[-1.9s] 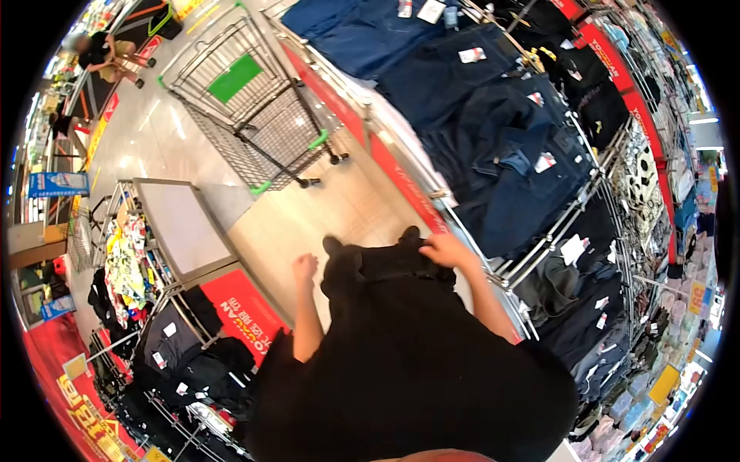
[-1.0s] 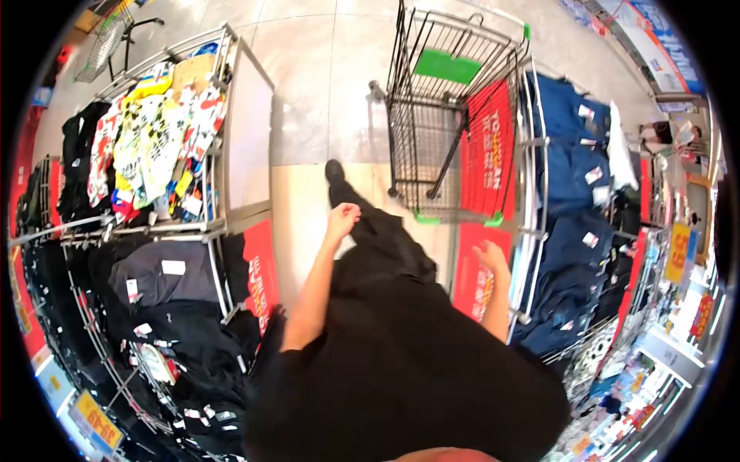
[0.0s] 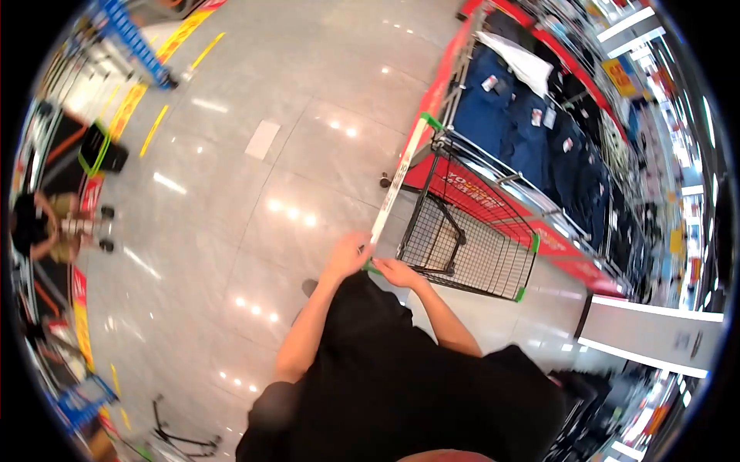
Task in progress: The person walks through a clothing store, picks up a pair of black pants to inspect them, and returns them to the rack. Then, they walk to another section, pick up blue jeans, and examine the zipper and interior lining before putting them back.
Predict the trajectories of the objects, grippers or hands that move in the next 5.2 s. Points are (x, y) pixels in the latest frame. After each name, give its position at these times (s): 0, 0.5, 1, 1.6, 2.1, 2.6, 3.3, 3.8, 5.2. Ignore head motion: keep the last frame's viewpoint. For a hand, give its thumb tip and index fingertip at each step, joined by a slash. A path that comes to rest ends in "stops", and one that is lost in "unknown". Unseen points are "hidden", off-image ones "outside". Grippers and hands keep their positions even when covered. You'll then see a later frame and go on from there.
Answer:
black pants with small metallic emblem: hidden hidden hidden hidden (550, 75) (550, 75) (550, 75) (550, 75) (582, 100)
left hand: (370, 245)/(370, 235) (327, 187)/(331, 189) (281, 55)/(282, 60) (357, 5)/(355, 10) outside outside outside (552, 46)/(549, 47) (606, 95)/(604, 92)
right hand: (375, 264)/(372, 262) (381, 164)/(410, 166) (346, 73)/(347, 81) (411, 62)/(407, 67) outside (461, 2)/(462, 8) outside (566, 45)/(565, 47) (602, 85)/(599, 88)

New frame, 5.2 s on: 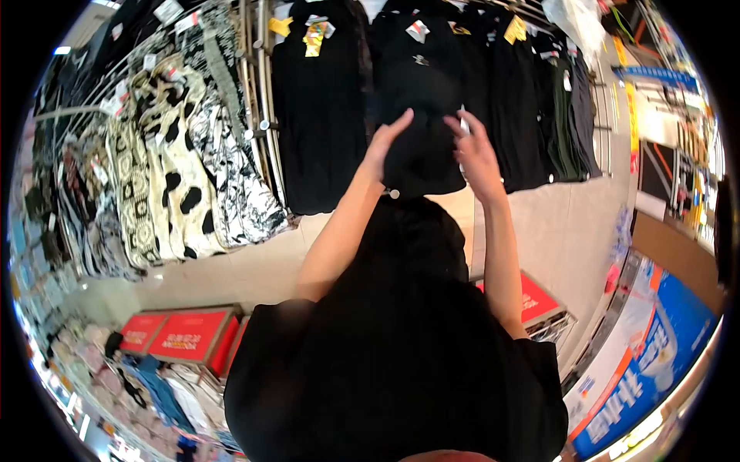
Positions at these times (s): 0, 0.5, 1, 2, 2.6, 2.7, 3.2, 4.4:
black pants with small metallic emblem: (419, 104) (408, 118) (397, 108) (407, 131) (409, 126) (406, 128) (418, 148) (453, 188)
left hand: (410, 116)/(426, 124) (383, 151)/(387, 135) (373, 179)/(359, 164) (374, 146)/(393, 146) (376, 148)/(394, 154) (380, 151)/(399, 156) (395, 170)/(400, 128) (417, 160)/(427, 156)
right hand: (459, 137)/(459, 115) (440, 153)/(441, 174) (400, 130)/(381, 144) (460, 154)/(451, 149) (435, 176)/(431, 148) (415, 187)/(415, 153) (523, 246)/(487, 226) (483, 192)/(467, 183)

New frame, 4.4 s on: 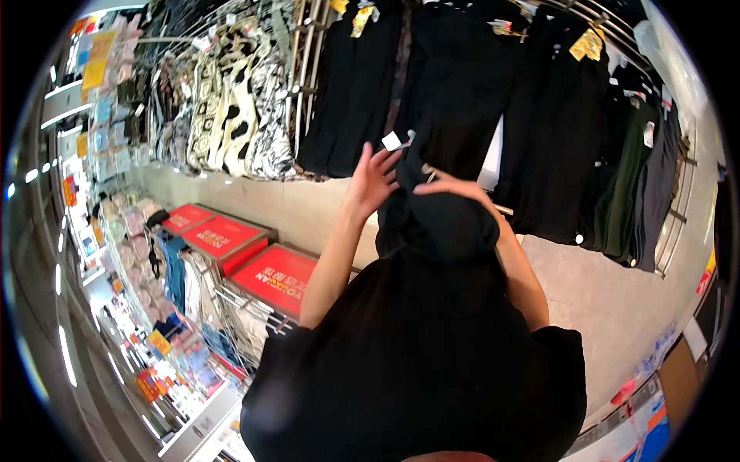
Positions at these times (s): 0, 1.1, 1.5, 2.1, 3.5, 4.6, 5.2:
black pants with small metallic emblem: (445, 196) (439, 160) (447, 158) (431, 156) (464, 170) (486, 183) (486, 186)
left hand: (375, 148)/(397, 148) (429, 184)/(411, 183) (442, 194)/(431, 188) (401, 181)/(388, 186) (418, 154)/(435, 153) (432, 170)/(429, 131) (489, 236)/(495, 199)
right hand: (431, 202)/(415, 185) (444, 155)/(447, 134) (451, 165)/(448, 153) (449, 141)/(452, 127) (542, 150)/(522, 135) (546, 179)/(516, 151) (542, 164)/(527, 160)

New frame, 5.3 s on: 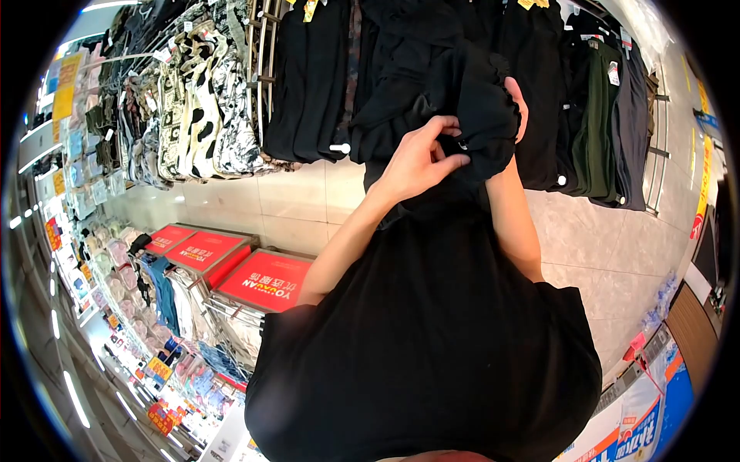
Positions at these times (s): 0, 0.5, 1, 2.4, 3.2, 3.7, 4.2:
black pants with small metallic emblem: (445, 115) (445, 110) (419, 105) (426, 112) stops
left hand: (463, 162)/(458, 127) (407, 121)/(419, 124) (375, 96)/(400, 85) (425, 115)/(429, 114) (420, 107)/(422, 105) (440, 127)/(439, 109) (438, 137)/(430, 99)
right hand: (506, 82)/(490, 78) (518, 90)/(507, 82) (469, 106)/(466, 87) (450, 113)/(455, 128) (436, 122)/(442, 125) (447, 117)/(451, 121) (450, 110)/(451, 124)

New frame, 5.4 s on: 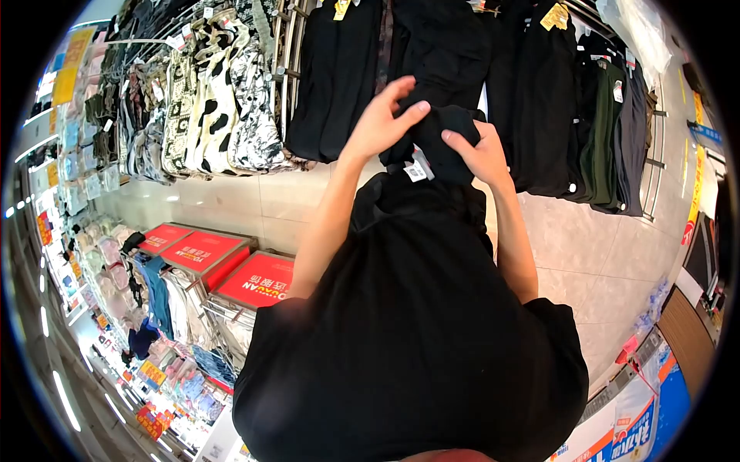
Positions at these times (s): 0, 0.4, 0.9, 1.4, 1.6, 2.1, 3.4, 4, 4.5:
black pants with small metallic emblem: (439, 136) (412, 144) (397, 109) (414, 120) (396, 99) (416, 119) (419, 112) (446, 118) (428, 86)
left hand: (425, 108)/(413, 83) (393, 122)/(397, 114) (311, 82)/(318, 49) (379, 172)/(390, 154) (396, 148)/(404, 142) (331, 114)/(340, 127) (387, 193)/(379, 193) (342, 201)/(340, 172) (353, 90)/(347, 42)
right hand: (445, 135)/(445, 134) (419, 170)/(421, 152) (469, 120)/(469, 156) (504, 99)/(450, 65) (417, 129)/(455, 89) (503, 142)/(496, 142) (444, 161)/(466, 106) (529, 110)/(511, 101) (543, 75)/(495, 56)

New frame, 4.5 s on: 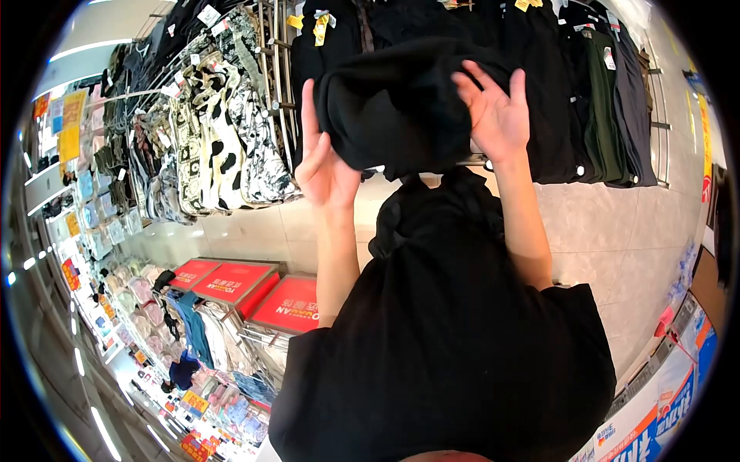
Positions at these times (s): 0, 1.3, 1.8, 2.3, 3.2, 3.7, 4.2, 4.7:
black pants with small metallic emblem: (399, 110) (404, 126) (406, 121) (401, 126) (371, 140) (375, 150) (368, 166) (387, 147)
left hand: (327, 133)/(314, 85) (374, 127)/(375, 121) (409, 161)/(410, 153) (404, 174)/(400, 171) (389, 194)/(383, 166) (357, 162)/(359, 159) (348, 178)/(355, 178) (393, 205)/(402, 180)
right hand: (517, 67)/(462, 60) (419, 145)/(423, 103) (425, 148)/(427, 120) (419, 156)/(427, 133) (391, 179)/(399, 154) (428, 173)/(428, 162) (397, 186)/(400, 167) (420, 206)/(417, 191)

